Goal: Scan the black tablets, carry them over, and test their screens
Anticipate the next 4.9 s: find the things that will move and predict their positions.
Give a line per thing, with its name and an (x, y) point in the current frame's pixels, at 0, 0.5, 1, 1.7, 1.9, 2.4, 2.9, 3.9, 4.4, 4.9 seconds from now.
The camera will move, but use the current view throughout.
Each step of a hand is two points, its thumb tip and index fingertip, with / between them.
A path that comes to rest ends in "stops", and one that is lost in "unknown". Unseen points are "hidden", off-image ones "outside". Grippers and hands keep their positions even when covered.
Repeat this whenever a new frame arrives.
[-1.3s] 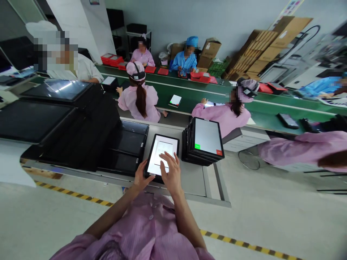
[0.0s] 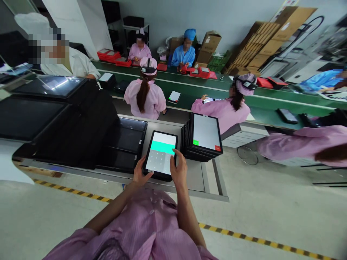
right hand: (172, 156)/(172, 149) (164, 153)/(165, 145) (164, 153)/(167, 144) (157, 157)/(154, 152) (153, 156)/(151, 152) (171, 152)/(170, 146) (167, 152)/(170, 141) (173, 150)/(176, 142) (173, 147)/(176, 140) (172, 146)/(174, 138)

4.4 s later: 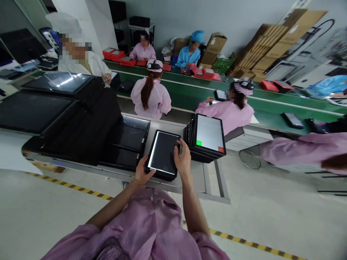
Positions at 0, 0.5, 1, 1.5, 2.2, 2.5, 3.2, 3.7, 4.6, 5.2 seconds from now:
black tablet: (164, 153) (164, 153) (164, 153) (165, 154) (164, 154) (164, 153) (164, 153) (165, 153) (163, 155) (206, 137)
left hand: (154, 170)/(149, 156) (153, 169)/(149, 156) (154, 169)/(149, 156) (154, 170)/(149, 157) (153, 170)/(149, 156) (154, 170)/(148, 156) (154, 170)/(149, 156) (154, 170)/(149, 156) (149, 148)/(150, 153) (156, 143)/(159, 146)
right hand: (176, 147)/(179, 140) (175, 146)/(177, 138) (179, 148)/(181, 141) (181, 149)/(183, 141) (175, 145)/(175, 139) (175, 145)/(174, 139) (176, 150)/(176, 142) (174, 150)/(172, 145) (178, 155)/(177, 157) (219, 131)/(218, 129)

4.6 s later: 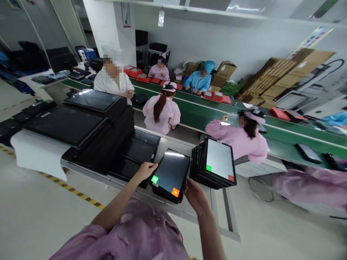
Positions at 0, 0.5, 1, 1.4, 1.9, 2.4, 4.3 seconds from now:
black tablet: (171, 173) (217, 164) (226, 157) stops
left hand: (159, 165)/(158, 169) (167, 161)/(169, 164) (162, 170)/(163, 166) (161, 169)/(162, 168) (160, 168)/(162, 167) (159, 167)/(161, 166) (159, 178)/(158, 173)
right hand: (188, 177)/(186, 179) (233, 161)/(230, 157) (240, 154)/(237, 153) (183, 173)/(185, 164) (181, 169)/(190, 161) (182, 169)/(189, 161) (174, 192)/(188, 178)

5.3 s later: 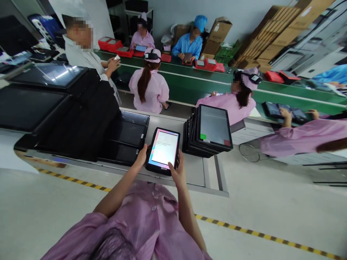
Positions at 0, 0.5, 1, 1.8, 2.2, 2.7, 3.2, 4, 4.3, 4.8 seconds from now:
left hand: (146, 142)/(153, 145) (155, 132)/(155, 134) (147, 143)/(151, 143) (150, 151)/(152, 145) (149, 150)/(152, 145) (150, 149)/(152, 146) (150, 149)/(152, 146) (155, 145)/(154, 140) (154, 143)/(154, 141) (146, 148)/(147, 158)
right hand: (170, 162)/(180, 151) (169, 162)/(179, 151) (170, 161)/(180, 151) (165, 155)/(166, 146) (166, 155)/(167, 147) (174, 149)/(173, 145) (174, 147)/(171, 146) (163, 153)/(159, 147) (175, 149)/(172, 145) (175, 149)/(172, 146)

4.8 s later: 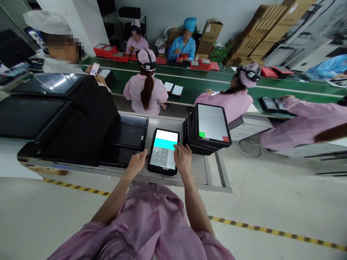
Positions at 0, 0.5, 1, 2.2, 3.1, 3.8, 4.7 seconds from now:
left hand: (147, 150)/(148, 160) (148, 150)/(151, 152) stops
right hand: (175, 149)/(171, 146) (175, 148)/(172, 145) (172, 144)/(169, 139) (175, 148)/(181, 141) (177, 140)/(174, 136) (172, 141)/(171, 135) (171, 144)/(168, 141)

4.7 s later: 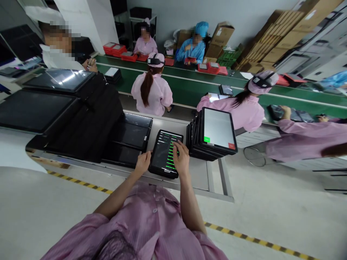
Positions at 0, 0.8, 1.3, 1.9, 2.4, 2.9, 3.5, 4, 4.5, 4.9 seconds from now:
black tablet: (167, 152) (166, 152) (167, 152) (166, 149) (191, 139) (222, 127) stops
left hand: (149, 152)/(154, 153) (151, 150)/(155, 149) (151, 148)/(155, 148) (149, 148)/(153, 148) (154, 152)/(155, 149) (153, 151)/(155, 148) (156, 150)/(154, 146) (157, 150)/(156, 148) (161, 152)/(158, 146) (156, 146)/(157, 148)
right hand: (175, 147)/(171, 143) (180, 155)/(180, 151) (177, 150)/(175, 152) (178, 148)/(179, 143) unknown

